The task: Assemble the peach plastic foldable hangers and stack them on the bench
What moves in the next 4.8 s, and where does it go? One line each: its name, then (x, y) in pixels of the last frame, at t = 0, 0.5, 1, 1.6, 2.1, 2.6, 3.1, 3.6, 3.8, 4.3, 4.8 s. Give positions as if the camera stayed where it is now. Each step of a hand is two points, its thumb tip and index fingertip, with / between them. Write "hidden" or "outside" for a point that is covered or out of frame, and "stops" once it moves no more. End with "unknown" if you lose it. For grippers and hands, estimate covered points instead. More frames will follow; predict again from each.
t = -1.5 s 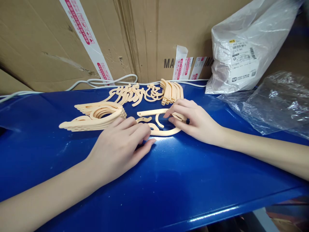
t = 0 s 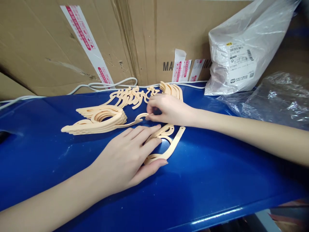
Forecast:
peach foldable hanger: (164, 143) (158, 141) (151, 135) (152, 134) (151, 133) (150, 131) (151, 129) (152, 129) (152, 130) (153, 131) (155, 131)
small peach hanger end piece: (138, 119) (194, 99) (175, 127) (178, 114) (171, 117) (176, 120) (177, 119) (176, 123) (175, 126) (176, 128) (176, 129)
left hand: (164, 159)/(162, 143) (162, 157)/(162, 144) (156, 147)/(151, 136) (151, 145)/(155, 147) (157, 149)/(158, 142) (152, 140)/(147, 145) (151, 139)/(156, 136) (151, 142)/(154, 140) (151, 141)/(154, 140) stops
right hand: (147, 116)/(151, 116) (185, 86)/(189, 94) (171, 127)/(173, 130) (170, 121)/(168, 110) (170, 121)/(168, 121) (173, 123)/(181, 128) (170, 127)/(181, 128) (167, 129)/(180, 132) (168, 130)/(180, 132) (170, 133)/(179, 132) (171, 132)/(178, 128)

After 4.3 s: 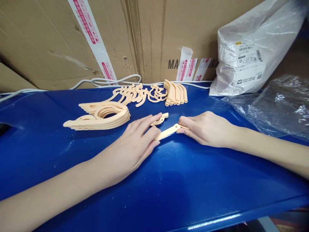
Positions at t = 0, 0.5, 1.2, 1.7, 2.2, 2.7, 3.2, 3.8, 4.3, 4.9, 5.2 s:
peach foldable hanger: (159, 129) (162, 129) (164, 130) (164, 131) (156, 143) (157, 142) (157, 145) (156, 137) (168, 137) (170, 141) (170, 144)
small peach hanger end piece: (183, 127) (184, 128) (191, 127) (191, 130) (191, 148) (175, 137) (173, 151) (173, 137) (175, 120) (169, 120) (163, 128)
left hand: (157, 141)/(160, 140) (158, 141)/(161, 140) (159, 143)/(164, 141) (160, 143)/(163, 142) (154, 135)/(159, 130) (156, 137)/(157, 123) (155, 132)/(156, 121) (147, 129)/(158, 123) (151, 138)/(163, 131) (152, 144)/(166, 131) (161, 155)/(166, 125)
right hand: (178, 132)/(185, 131) (179, 131)/(185, 127) (179, 135)/(187, 130) (179, 137)/(190, 134) (191, 158)/(187, 159) (188, 153)/(180, 158) (179, 176)/(176, 167) (185, 144)/(170, 152) (185, 127)/(180, 135) (184, 128)/(171, 129) (184, 135)/(169, 137)

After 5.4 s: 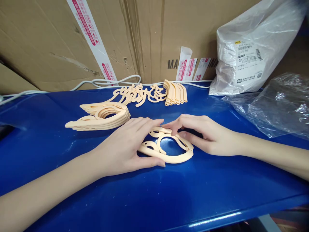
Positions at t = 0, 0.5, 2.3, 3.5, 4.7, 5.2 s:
peach foldable hanger: (167, 145) (164, 138) (93, 106) (99, 111) (96, 112) (96, 112)
small peach hanger end piece: (158, 131) (152, 126) hidden hidden hidden hidden
left hand: (165, 166)/(163, 124) (165, 159)/(158, 117) (95, 112)/(97, 91) (104, 119)/(107, 96) unknown
right hand: (181, 134)/(171, 137) (177, 132)/(184, 139) (178, 130)/(172, 125) (178, 130)/(169, 124) stops

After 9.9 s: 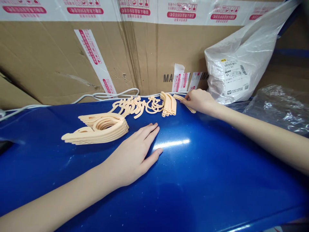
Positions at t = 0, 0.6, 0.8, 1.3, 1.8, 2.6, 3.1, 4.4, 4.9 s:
pair of curved peach hanger arms: (184, 102) (177, 119) (166, 140) (173, 156) stops
peach hanger hook: hidden hidden hidden (155, 105) (156, 102) (149, 101) (148, 133) (151, 134) (151, 134)
left hand: (163, 150)/(161, 129) (158, 142)/(152, 115) (157, 143)/(153, 133) (158, 155)/(153, 157) (158, 159)/(153, 158) (158, 159)/(153, 158) (159, 159)/(150, 165) (134, 102)/(118, 105) (132, 106)/(123, 106)
right hand: (181, 101)/(186, 103) (177, 120)/(178, 118) (167, 145)/(168, 141) (162, 145)/(166, 143) (157, 105)/(159, 105) (152, 106)/(152, 105) (155, 139)/(156, 140) (170, 140)/(177, 143) (171, 139)/(177, 142)

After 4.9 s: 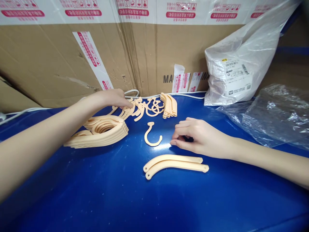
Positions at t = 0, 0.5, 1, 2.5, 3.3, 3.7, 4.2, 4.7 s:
peach hanger hook: (151, 137) (151, 137) (151, 137) (151, 137) (151, 137) (151, 137) (151, 137) (153, 152)
small peach hanger end piece: (129, 107) (130, 105) (134, 91) (161, 125) (170, 127) (177, 122) (176, 126) (171, 134)
small peach hanger end piece: hidden (133, 107) (136, 97) (189, 117) (178, 131) (181, 124) (179, 127) (176, 135)
left hand: (132, 108)/(122, 109) (133, 104)/(123, 106) (135, 89)/(130, 91) (158, 125)/(159, 122) (180, 118)/(179, 130) (182, 129)/(183, 140) (178, 133)/(177, 133) (152, 143)/(156, 138)
right hand: (171, 143)/(178, 146) (171, 142)/(177, 146) (172, 141)/(177, 145) (181, 126)/(180, 125) (180, 132)/(188, 127) (179, 128)/(184, 120) (180, 128)/(179, 127) (182, 132)/(179, 128)

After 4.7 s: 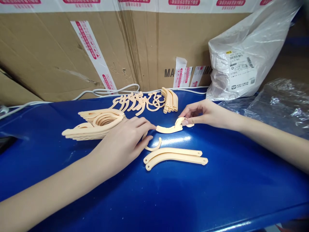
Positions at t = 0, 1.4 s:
peach hanger hook: (153, 144) (148, 132)
left hand: (152, 135)/(156, 131) (149, 142)/(148, 142)

